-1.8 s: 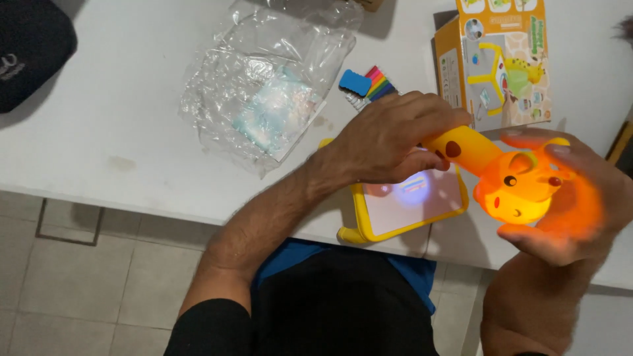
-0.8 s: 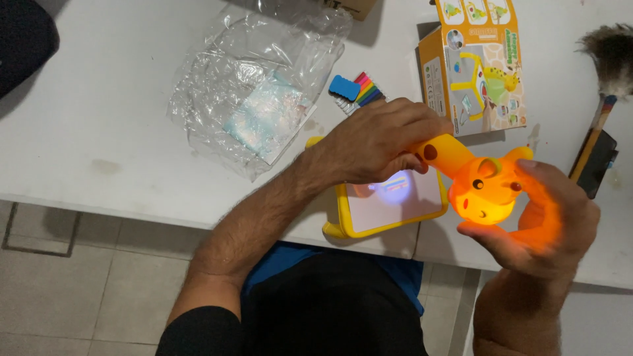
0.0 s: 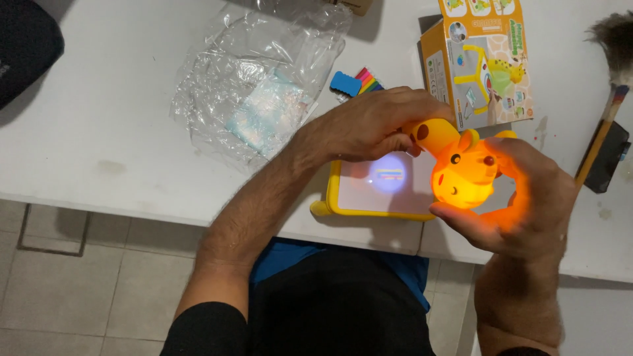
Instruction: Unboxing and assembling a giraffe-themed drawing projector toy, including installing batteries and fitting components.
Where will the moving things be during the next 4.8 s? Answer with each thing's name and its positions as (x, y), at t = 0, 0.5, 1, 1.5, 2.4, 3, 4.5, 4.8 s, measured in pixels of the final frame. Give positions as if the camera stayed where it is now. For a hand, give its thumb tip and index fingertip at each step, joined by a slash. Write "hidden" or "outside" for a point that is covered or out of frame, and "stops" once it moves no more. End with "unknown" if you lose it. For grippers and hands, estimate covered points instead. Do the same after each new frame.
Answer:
yellow giraffe projector: (451, 153) (447, 146) (454, 153) (446, 153) (463, 173) stops
yellow drawing table: (384, 172) (385, 170) (384, 171) (384, 171) (385, 171) (393, 187) (401, 183) (401, 183)
left hand: (421, 149)/(450, 120) (390, 134)/(410, 91) (381, 129)/(393, 110) (378, 128)/(392, 112) (377, 127)/(393, 111) (375, 125)/(383, 118) (372, 95)/(397, 58) (333, 95)/(334, 84)
right hand: (434, 210)/(501, 145) (450, 176)/(559, 117) (438, 216)/(504, 150) (450, 211)/(495, 153) (478, 233)/(543, 118) (501, 228)/(486, 158) (450, 213)/(451, 207) (448, 217)/(446, 217)

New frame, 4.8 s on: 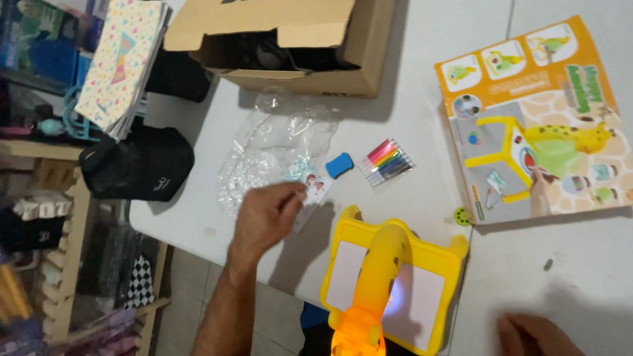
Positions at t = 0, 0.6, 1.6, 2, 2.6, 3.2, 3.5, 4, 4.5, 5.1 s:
light blue Painter booklet: (303, 188) (301, 173) (231, 274) (327, 274) (360, 264) (349, 269) (362, 273) (350, 271) (344, 272) (342, 283)
left hand: (302, 196)/(306, 185) (308, 212)/(281, 182) (158, 328)/(151, 320) (265, 295)/(268, 289) (299, 285)/(282, 269) (340, 323)/(358, 304) (350, 318)/(357, 303) (346, 321)/(354, 302) (344, 326)/(349, 304) (304, 337)/(302, 301)
right hand: (501, 320)/(505, 318) (505, 311)/(515, 310) outside/(303, 288) (386, 351)/(426, 321) (417, 283)/(449, 270) (374, 327)/(394, 318) (380, 330)/(395, 305) (370, 331)/(372, 296) (377, 354)/(383, 330) outside

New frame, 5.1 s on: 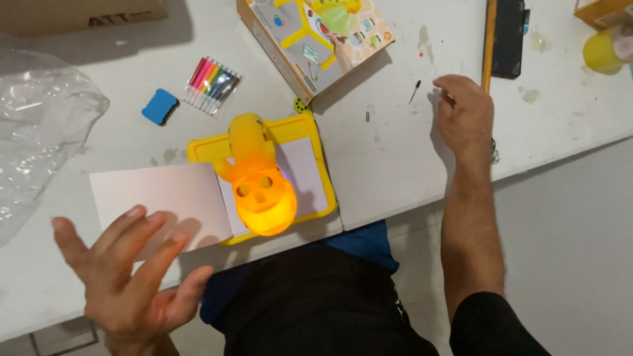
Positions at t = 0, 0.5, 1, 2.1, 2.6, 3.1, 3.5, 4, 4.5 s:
left hand: (207, 267)/(184, 237) (165, 241)/(106, 227) (176, 224)/(149, 208) (183, 260)/(136, 220) (218, 229)/(183, 213) (188, 230)/(165, 212) (192, 234)/(163, 207) (195, 232)/(167, 207) (192, 232)/(168, 207)
right hand: (451, 100)/(436, 83) (382, 166)/(382, 158) (380, 169)/(378, 169) (381, 158)/(384, 152) (279, 251)/(276, 172) (289, 230)/(287, 168) (286, 222)/(282, 164) (290, 223)/(293, 159) (287, 235)/(290, 158)

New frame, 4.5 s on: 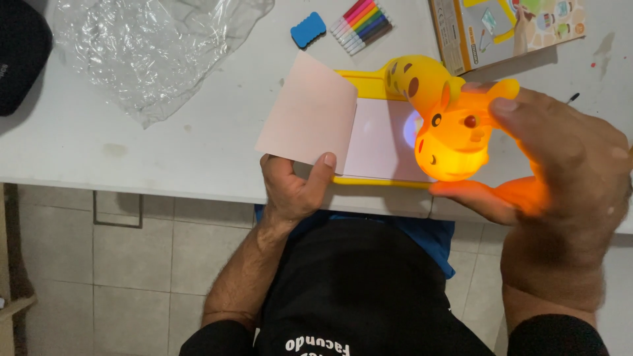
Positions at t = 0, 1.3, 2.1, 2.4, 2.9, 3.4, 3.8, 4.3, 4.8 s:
light blue Painter booklet: (348, 129) (347, 131) (346, 130) (347, 130) (345, 129) (350, 169) (275, 141) (264, 115) (261, 114)
left hand: (329, 156)/(315, 124) (330, 157)/(313, 123) (329, 157)/(311, 124) (329, 155)/(312, 123) (330, 156)/(306, 116) (318, 163)/(292, 127) (226, 143)/(200, 116) (252, 137)/(233, 114) (364, 137)/(369, 99)
right hand: (431, 193)/(503, 110) (447, 178)/(498, 113) (451, 173)/(502, 115) (449, 173)/(500, 114) (463, 188)/(573, 69) (421, 211)/(443, 191) (432, 207)/(450, 180) (464, 167)/(507, 195) (416, 137)/(443, 50)

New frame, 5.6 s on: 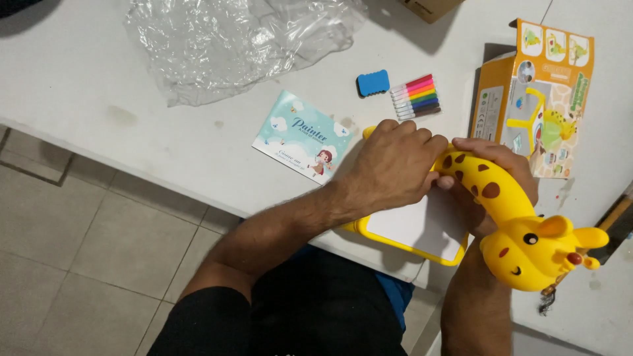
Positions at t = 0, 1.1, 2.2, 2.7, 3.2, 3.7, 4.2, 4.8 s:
yellow giraffe projector: (510, 210) (499, 221) (491, 207) (529, 213) (519, 185) (632, 250) outside outside
yellow battery cover: hidden hidden (466, 245) (466, 228) (518, 239) (466, 225) stops
black and blue AA battery: hidden hidden hidden hidden (479, 233) (571, 291) hidden hidden
black and blue AA battery: hidden hidden hidden hidden (471, 231) (565, 292) hidden hidden
left hand: (439, 175)/(435, 149) (442, 172)/(436, 148) (508, 248)/(510, 193) (523, 222)/(518, 200) (498, 172)/(512, 189) (599, 255)/(596, 241) outside outside
right hand: (441, 179)/(472, 149) (450, 191)/(481, 161) (459, 264)/(505, 221) (484, 257)/(529, 238) (534, 264)/(542, 287) (493, 275)/(512, 269) outside/(600, 189) (565, 192)/(556, 161)

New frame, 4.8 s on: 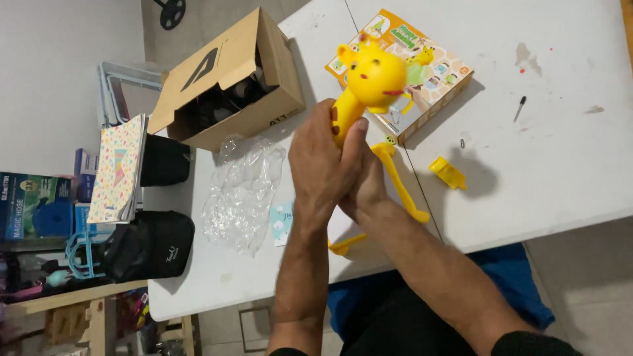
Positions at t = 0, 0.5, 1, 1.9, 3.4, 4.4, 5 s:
yellow giraffe projector: (353, 104) (288, 117) (309, 131) (286, 172) (291, 123) (329, 127) (342, 129)
black and blue AA battery: hidden (360, 158) (350, 161) (356, 185) (455, 145) (447, 156) (447, 156)
black and blue AA battery: hidden (326, 155) (331, 163) hidden (458, 149) (438, 148) (438, 148)
black and blue AA battery: hidden hidden hidden (320, 162) (309, 163) (347, 166) (361, 160)
left hand: (362, 123)/(336, 106) (281, 129)/(315, 113) (313, 143)/(336, 132) (288, 186)/(275, 157) (271, 116)/(305, 101) (320, 133)/(347, 109) (338, 126)/(355, 108)
right hand: (361, 136)/(327, 136) (365, 132)/(349, 137) (321, 174)/(343, 173) (362, 190)/(343, 154) (437, 151)/(451, 142) (344, 181)/(353, 159) (382, 161)/(391, 144)

